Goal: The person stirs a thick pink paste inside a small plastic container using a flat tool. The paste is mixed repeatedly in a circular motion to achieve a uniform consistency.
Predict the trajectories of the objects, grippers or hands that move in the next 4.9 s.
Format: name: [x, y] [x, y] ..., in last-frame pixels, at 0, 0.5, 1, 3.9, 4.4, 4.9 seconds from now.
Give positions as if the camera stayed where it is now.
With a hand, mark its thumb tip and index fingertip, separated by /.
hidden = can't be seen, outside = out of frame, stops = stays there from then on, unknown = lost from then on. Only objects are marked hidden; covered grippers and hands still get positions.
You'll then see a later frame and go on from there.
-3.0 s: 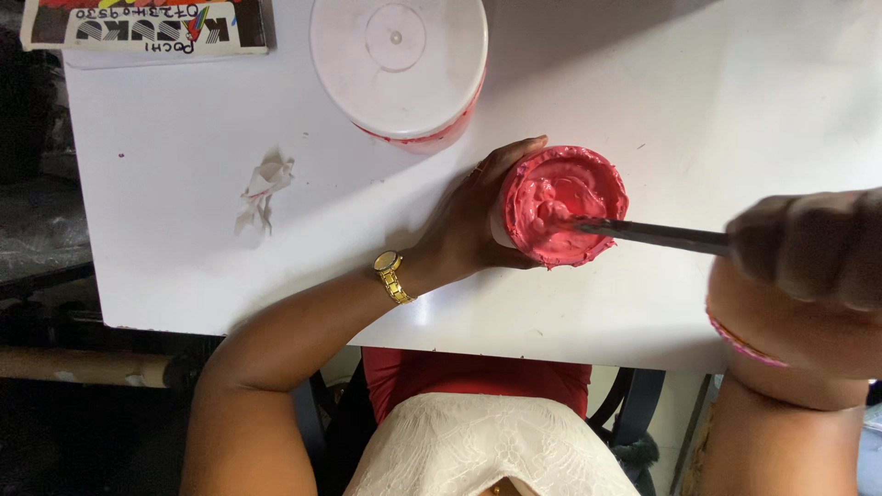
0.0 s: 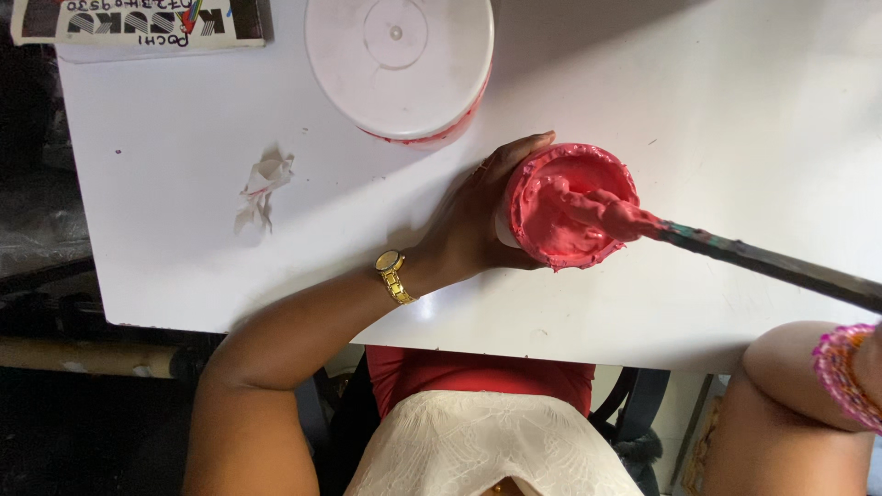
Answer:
long dark flat stirring stick: hidden hidden [706, 269] [733, 249] stops
left hand: [560, 267]/[544, 140] [561, 268]/[547, 140] [563, 269]/[548, 140] [562, 283]/[555, 153] stops

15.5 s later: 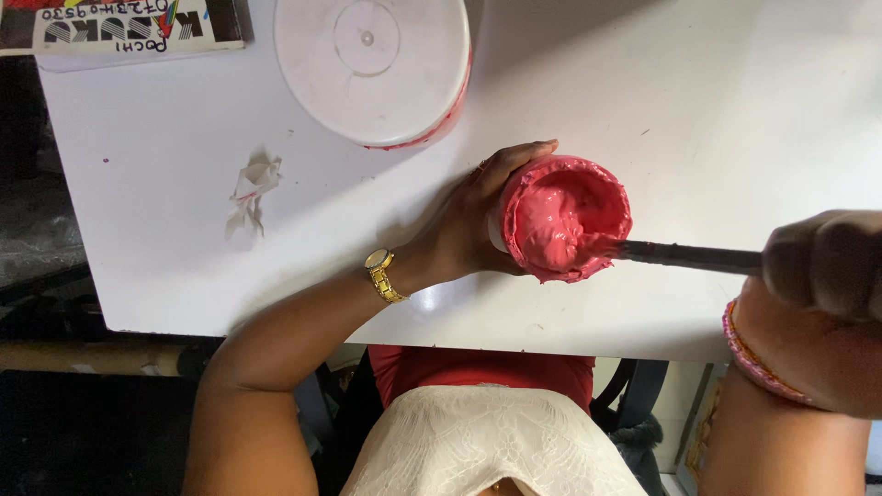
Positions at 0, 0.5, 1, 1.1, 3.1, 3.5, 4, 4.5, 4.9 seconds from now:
long dark flat stirring stick: [724, 260] [713, 243] [703, 225] [700, 220] hidden [691, 202] [738, 211] [754, 232] [696, 246]

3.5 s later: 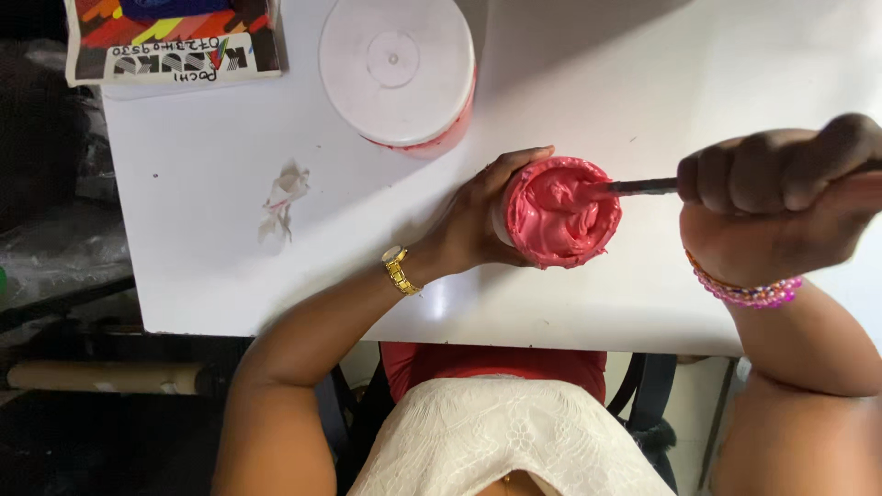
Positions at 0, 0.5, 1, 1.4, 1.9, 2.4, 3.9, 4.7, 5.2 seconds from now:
long dark flat stirring stick: [668, 185] [710, 192] [732, 217] [671, 220] [703, 199] [721, 209] [703, 200] [694, 277] [660, 204]
right hand: [862, 180]/[813, 201] outside/[838, 175] outside outside/[797, 283] outside/[835, 197] outside outside/[827, 197] outside/[846, 386] [865, 189]/[779, 212]

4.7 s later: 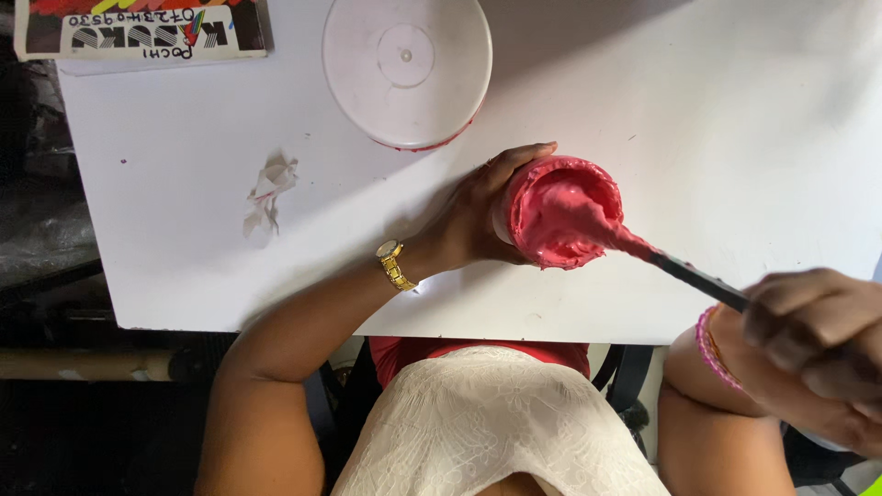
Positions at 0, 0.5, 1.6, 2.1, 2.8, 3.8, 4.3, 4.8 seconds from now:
long dark flat stirring stick: [703, 282] [675, 212] hidden [693, 204] [724, 216] [654, 246] [639, 253] [659, 242]
right hand: outside/[843, 387] [880, 207]/[792, 225] unknown

